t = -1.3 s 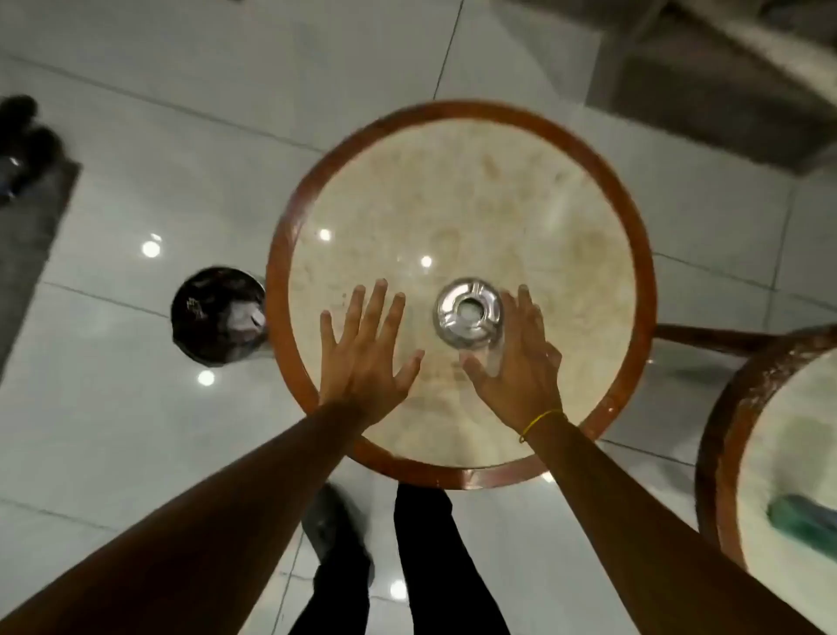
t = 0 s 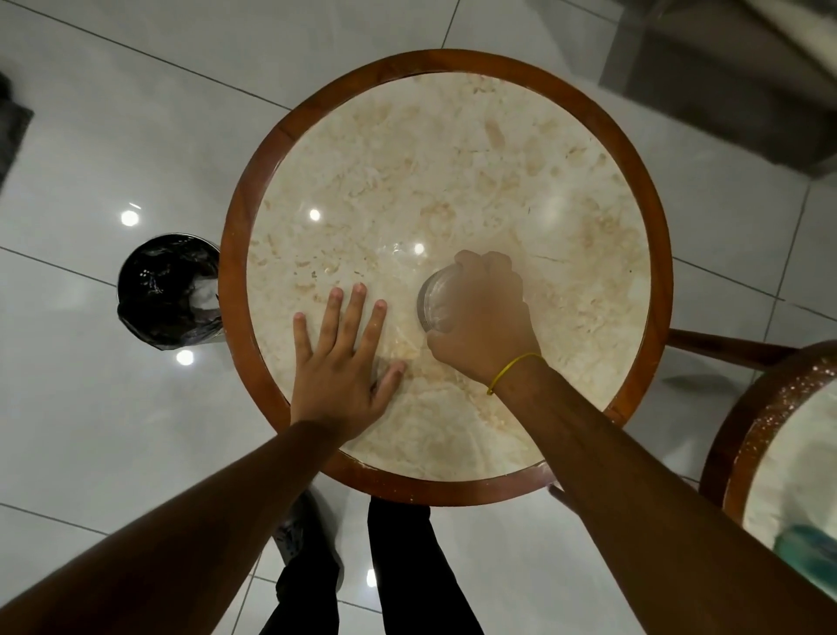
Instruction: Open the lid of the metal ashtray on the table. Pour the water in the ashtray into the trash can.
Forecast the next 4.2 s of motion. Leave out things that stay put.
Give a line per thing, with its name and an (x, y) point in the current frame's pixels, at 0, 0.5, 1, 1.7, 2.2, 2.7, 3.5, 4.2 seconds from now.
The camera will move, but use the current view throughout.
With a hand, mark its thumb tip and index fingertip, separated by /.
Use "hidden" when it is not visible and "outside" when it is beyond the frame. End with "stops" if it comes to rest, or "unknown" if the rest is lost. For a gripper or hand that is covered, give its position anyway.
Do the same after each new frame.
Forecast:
notched metal ashtray lid: (452, 300) (553, 295) (558, 307) (568, 310) stops
round metal ashtray bowl: hidden (454, 308) (454, 308) (448, 292) (280, 206) (96, 273) (112, 280) (119, 284)
right hand: (435, 333)/(460, 259) (528, 327)/(565, 252) (527, 333)/(580, 276) (479, 295)/(478, 274) (308, 209)/(295, 192) (96, 261)/(85, 249) (122, 278)/(107, 267) (128, 280)/(114, 269)

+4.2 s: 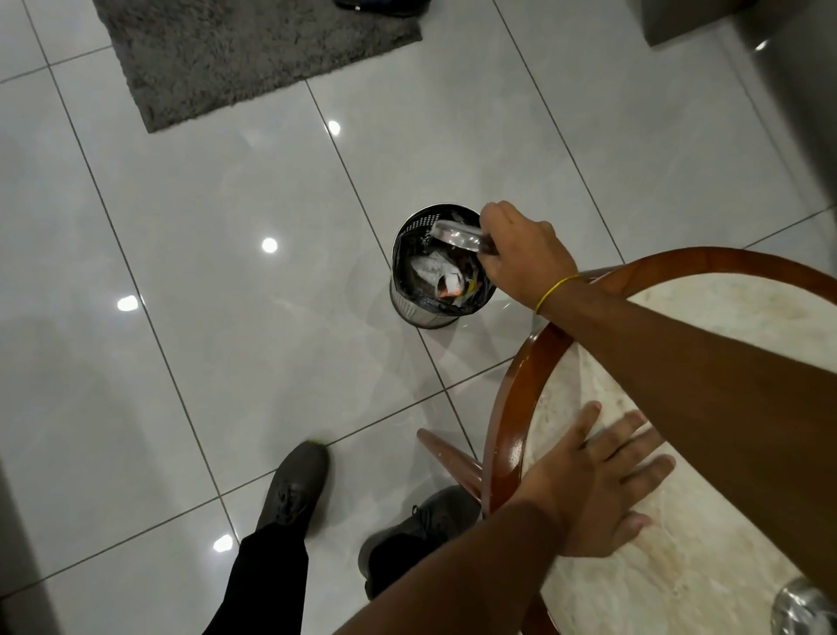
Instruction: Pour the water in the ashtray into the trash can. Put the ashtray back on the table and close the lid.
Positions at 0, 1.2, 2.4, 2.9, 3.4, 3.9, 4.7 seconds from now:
notched metal ashtray lid: (806, 611) (806, 611) (806, 611) (806, 611) (806, 611) (793, 605) (789, 554)
round metal ashtray bowl: (463, 237) (453, 239) (609, 237) (717, 488) (710, 521) (705, 515) (705, 515)
left hand: (631, 509)/(641, 449) (631, 516)/(638, 451) (651, 526)/(669, 448) (647, 526)/(664, 457) (641, 517)/(663, 448) stops
right hand: (489, 248)/(490, 232) (484, 254)/(479, 234) (649, 277)/(659, 254) (762, 540)/(774, 516) (761, 583)/(788, 571) outside (808, 594)/outside

